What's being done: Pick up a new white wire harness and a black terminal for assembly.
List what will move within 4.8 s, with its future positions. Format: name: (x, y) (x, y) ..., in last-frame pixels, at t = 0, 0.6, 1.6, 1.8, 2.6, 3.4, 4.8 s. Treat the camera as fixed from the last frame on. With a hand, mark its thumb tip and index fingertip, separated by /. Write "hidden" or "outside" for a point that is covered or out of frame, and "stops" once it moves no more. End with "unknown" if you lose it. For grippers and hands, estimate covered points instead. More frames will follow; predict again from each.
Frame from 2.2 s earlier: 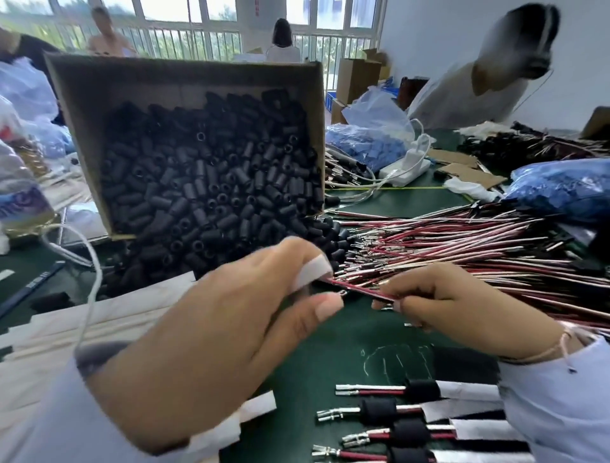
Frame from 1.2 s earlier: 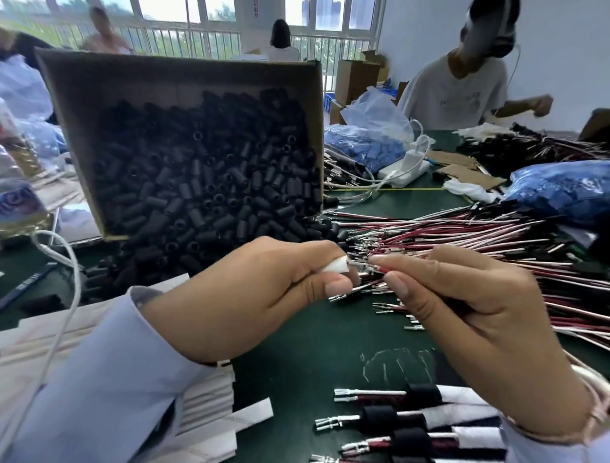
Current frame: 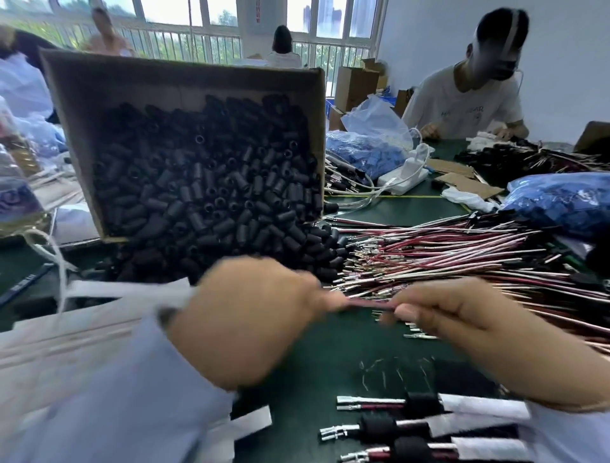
red and white wire harness: (381, 305) (410, 282) (454, 301) (465, 304) (485, 306) (491, 310) (487, 345)
white flat sleeve: (176, 292) (420, 282) (532, 344) (566, 361) (599, 372) (596, 369) (556, 366)
black cylindrical terminal: hidden hidden hidden hidden (361, 251) (370, 244) (391, 312)
left hand: (348, 309)/(311, 300) (362, 313)/(316, 300) (325, 282)/(333, 268) (322, 297)/(318, 282) (360, 258)/(381, 243) (375, 249)/(385, 227) (420, 327)/(406, 309)
right hand: (387, 306)/(379, 328) (457, 297)/(422, 270) (397, 277)/(389, 282) (404, 276)/(393, 274) (411, 275)/(407, 276) (420, 276)/(399, 250) (369, 331)/(377, 295)

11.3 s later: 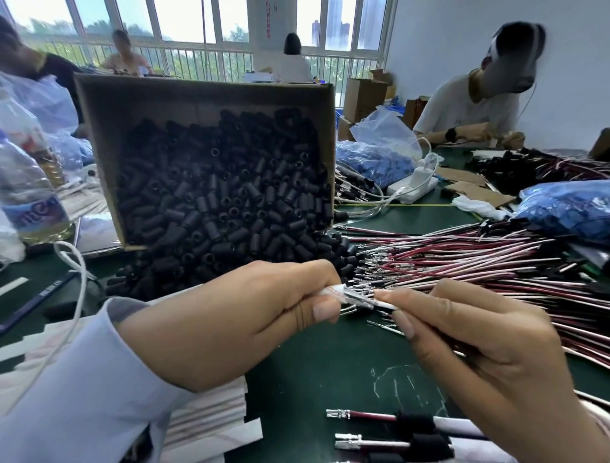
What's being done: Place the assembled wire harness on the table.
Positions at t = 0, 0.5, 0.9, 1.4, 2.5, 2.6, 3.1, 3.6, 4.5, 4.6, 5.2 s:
red and white wire harness: (448, 339) (446, 363) (402, 336) (404, 315) (479, 313) (477, 327) (472, 327) (457, 346) (433, 344) (449, 360) outside
white flat sleeve: (286, 298) (287, 340) (250, 316) (317, 315) (565, 369) (564, 381) (591, 379) (560, 386) (578, 396) (544, 376) (505, 461)
black cylindrical terminal: hidden hidden hidden hidden hidden hidden (339, 316) (336, 323) (408, 334) (431, 354) outside
left hand: (346, 301)/(336, 313) (404, 370)/(368, 367) (373, 330)/(330, 324) (428, 327)/(384, 299) (331, 283)/(336, 266) (328, 297)/(331, 278) (348, 330)/(353, 310) (349, 333)/(354, 317) (374, 335)/(337, 334) (393, 356)/(340, 352) unknown
right hand: (394, 318)/(369, 294) (363, 363)/(327, 326) (383, 345)/(386, 355) (371, 324)/(348, 264) (422, 283)/(410, 286) (407, 293)/(394, 287) (399, 311)/(384, 293) (386, 326)/(368, 312) (379, 352)/(385, 348) (413, 380)/(412, 358) (428, 323)/(441, 338)

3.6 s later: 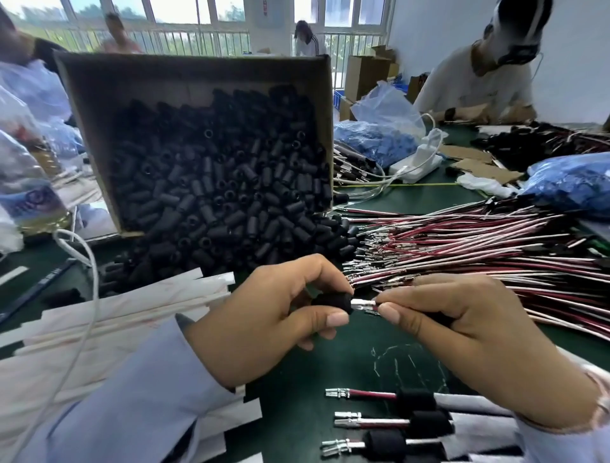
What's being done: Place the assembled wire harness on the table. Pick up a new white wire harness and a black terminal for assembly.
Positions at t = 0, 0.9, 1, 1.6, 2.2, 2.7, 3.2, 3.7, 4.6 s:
red and white wire harness: (457, 323) (432, 322) (448, 337) (458, 441) stops
white flat sleeve: (567, 361) (587, 371) (551, 351) (506, 436) stops
black cylindrical terminal: (333, 303) (406, 313) (430, 332) (445, 441) stops
red and white wire harness: hidden hidden hidden (477, 311) (457, 298) (473, 301) (467, 322) (420, 314) (414, 294)
white flat sleeve: hidden hidden hidden hidden (267, 280) (271, 268) (262, 273) (281, 299) (476, 313)
left hand: (346, 313)/(351, 297) (370, 313)/(334, 314) (390, 334)/(337, 332) unknown
right hand: (383, 304)/(365, 291) (376, 331)/(384, 327) (411, 358)/(411, 337) (429, 302)/(442, 317) (412, 287)/(392, 276) (419, 290)/(395, 273) (393, 297)/(371, 287) (402, 321)/(412, 326) (450, 283)/(451, 243)

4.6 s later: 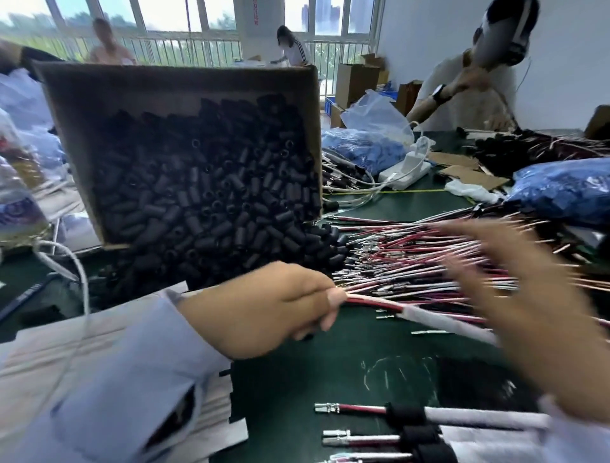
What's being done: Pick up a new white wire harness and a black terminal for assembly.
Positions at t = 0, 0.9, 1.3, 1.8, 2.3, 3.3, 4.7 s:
red and white wire harness: (400, 308) (460, 321) (461, 324) (463, 327) (463, 329) (466, 340) (444, 419)
white flat sleeve: (462, 327) (556, 367) (566, 375) (563, 378) (571, 376) (566, 383) (503, 420)
black cylindrical terminal: hidden (337, 276) (340, 278) (342, 285) (344, 280) (354, 299) (417, 423)
left hand: (350, 287)/(326, 327) (330, 285)/(351, 270) (327, 285)/(351, 266) (336, 294)/(356, 273) (336, 277)/(354, 282) (353, 300)/(348, 293) (406, 442)/(400, 397)
right hand: (438, 294)/(438, 253) (390, 306)/(365, 286) (395, 308)/(372, 284) (388, 308)/(363, 287) (395, 304)/(370, 285) (386, 304)/(353, 290) (472, 330)/(489, 327)

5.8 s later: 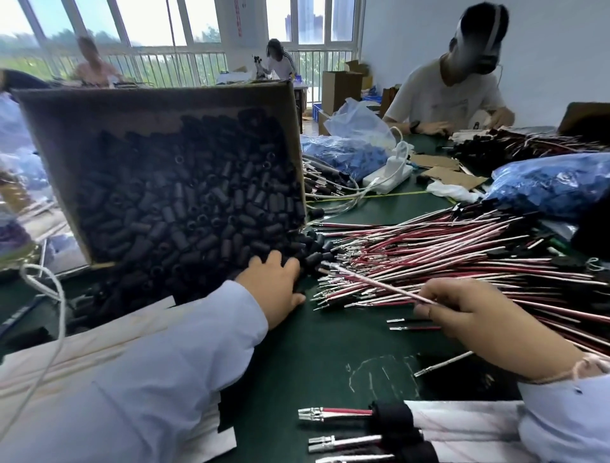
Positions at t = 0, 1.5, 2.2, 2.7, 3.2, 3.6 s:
red and white wire harness: (434, 304) (410, 316) (393, 315) (389, 328) (437, 285) (434, 288)
handful of black terminals: (276, 267) (285, 329) outside outside (332, 289) (342, 362)
white flat sleeve: hidden hidden outside outside (283, 324) (289, 377)
left hand: (301, 293)/(290, 270) (308, 334)/(316, 327) outside outside (361, 289)/(348, 292) (371, 370)/(367, 368)
right hand: (411, 307)/(422, 318) (373, 315)/(353, 302) (366, 313)/(346, 290) (350, 324)/(331, 310) (398, 271)/(391, 261) (406, 278)/(395, 270)

